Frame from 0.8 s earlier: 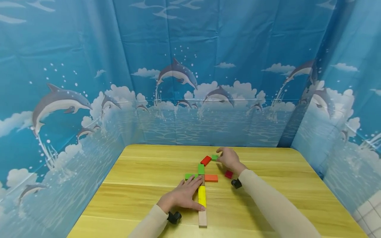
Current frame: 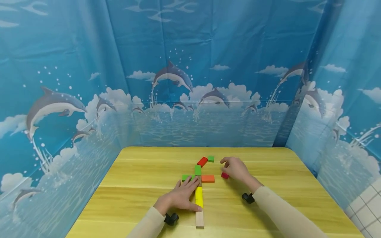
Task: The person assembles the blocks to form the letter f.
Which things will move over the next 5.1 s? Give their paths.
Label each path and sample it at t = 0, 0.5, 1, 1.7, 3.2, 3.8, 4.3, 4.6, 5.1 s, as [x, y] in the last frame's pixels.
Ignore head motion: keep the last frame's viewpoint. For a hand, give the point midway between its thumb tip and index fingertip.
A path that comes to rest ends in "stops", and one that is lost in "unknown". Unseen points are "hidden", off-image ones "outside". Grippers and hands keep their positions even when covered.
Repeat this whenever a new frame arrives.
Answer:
small magenta block: [225, 175] [224, 174] [225, 174] [225, 174] [221, 167] [219, 163] stops
right hand: [226, 166] [228, 172] [229, 174] [229, 174] [225, 166] [223, 163] [223, 162] [222, 162] [226, 160]

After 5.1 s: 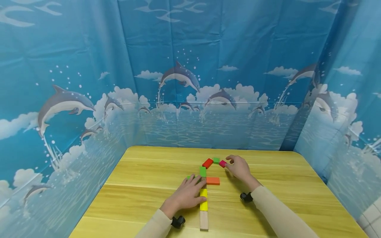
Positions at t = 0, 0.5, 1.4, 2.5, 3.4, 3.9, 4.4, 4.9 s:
small green block: hidden hidden [254, 181] [253, 182] [251, 178] [245, 174] [238, 172] [232, 170]
right hand: [231, 161] [243, 166] [254, 178] [256, 182] [254, 178] [247, 173] [241, 171] [235, 170]

